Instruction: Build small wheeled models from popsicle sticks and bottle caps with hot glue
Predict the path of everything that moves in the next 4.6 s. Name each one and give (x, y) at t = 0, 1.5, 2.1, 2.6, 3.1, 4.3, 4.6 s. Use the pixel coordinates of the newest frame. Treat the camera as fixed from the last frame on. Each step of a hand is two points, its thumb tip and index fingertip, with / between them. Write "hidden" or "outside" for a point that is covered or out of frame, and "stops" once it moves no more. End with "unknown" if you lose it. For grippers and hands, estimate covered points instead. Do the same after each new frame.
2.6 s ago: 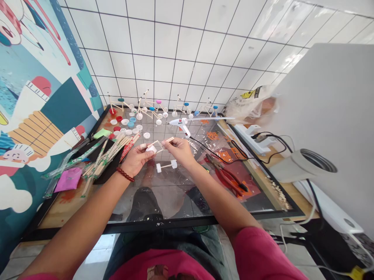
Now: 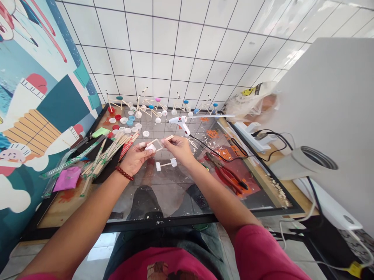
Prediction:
left hand: (154, 151)/(152, 144) (154, 151)/(152, 144) (152, 148)/(151, 143) (145, 141)/(152, 145) (152, 145)/(153, 141) (147, 141)/(149, 145) (147, 141)/(151, 142)
right hand: (161, 140)/(161, 145) (161, 140)/(161, 145) (167, 134)/(163, 137) (158, 147)/(158, 138) (156, 145)/(156, 145) (152, 150)/(154, 146) (156, 148)/(155, 150)

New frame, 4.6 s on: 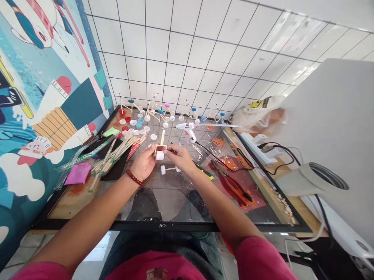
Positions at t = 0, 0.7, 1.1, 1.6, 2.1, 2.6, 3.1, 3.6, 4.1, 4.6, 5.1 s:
wooden stick fork with white bottle-cap wheel: (161, 148) (160, 154) (160, 153) (159, 155) (160, 150) (160, 151) (163, 156) (162, 157) (162, 157) (161, 156) (158, 150)
left hand: (156, 143)/(160, 145) (158, 147)/(158, 147) (158, 147)/(157, 147) (158, 147)/(157, 147) (157, 147)/(158, 149) (159, 149)/(161, 151) (167, 158)/(166, 156) (167, 156)/(165, 159) (167, 156)/(164, 160) (166, 156)/(162, 160) (157, 147)/(159, 148)
right hand: (164, 151)/(162, 153) (163, 153)/(163, 156) (162, 151)/(162, 155) (162, 152)/(162, 156) (162, 151)/(161, 153) (166, 148)/(164, 149) (167, 146)/(168, 151) (164, 149)/(167, 154) (164, 149)/(167, 155) (164, 149)/(167, 156) (170, 143)/(167, 145)

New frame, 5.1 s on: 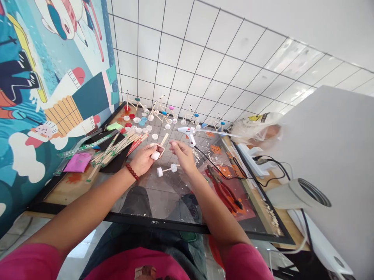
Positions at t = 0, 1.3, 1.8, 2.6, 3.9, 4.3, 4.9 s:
white hot glue gun: (189, 131) (189, 131) (189, 131) (188, 131) (177, 147) stops
left hand: (159, 146)/(160, 147) (163, 150)/(162, 149) (165, 154)/(163, 147) (155, 142)/(154, 142) (156, 142)/(159, 147) stops
right hand: (172, 144)/(168, 145) (163, 154)/(163, 158) (164, 153)/(164, 157) (186, 136)/(189, 135) (178, 155)/(178, 149) stops

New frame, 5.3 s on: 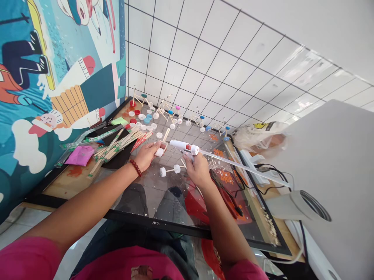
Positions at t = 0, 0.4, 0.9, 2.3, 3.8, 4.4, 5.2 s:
left hand: (163, 141)/(164, 148) (162, 141)/(165, 147) (160, 140)/(165, 148) (164, 150)/(159, 134) (164, 149)/(158, 134) (160, 140)/(160, 141) (161, 138)/(164, 147)

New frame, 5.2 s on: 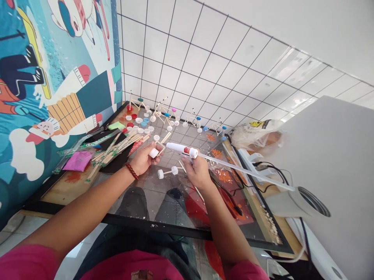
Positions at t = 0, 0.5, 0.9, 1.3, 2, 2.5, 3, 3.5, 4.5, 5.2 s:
wooden stick fork with white bottle-cap wheel: (160, 148) (160, 148) (159, 148) (156, 144) (160, 143) (162, 145) (166, 152) (171, 159) stops
white hot glue gun: (184, 150) (184, 150) (185, 149) (192, 145) (188, 134) stops
left hand: (157, 141)/(160, 149) (156, 141)/(160, 149) (155, 141)/(159, 149) (150, 139)/(158, 145) (157, 141)/(158, 145) (161, 144)/(161, 145) (162, 146)/(167, 155) (169, 154)/(171, 162) (172, 166)/(171, 152) (172, 155)/(169, 155)
right hand: (183, 158)/(182, 151) (183, 158)/(182, 152) (184, 157)/(183, 152) (188, 151)/(190, 145) (184, 139)/(186, 135) (192, 147)/(198, 138) (180, 151)/(177, 148) (180, 152)/(179, 157) stops

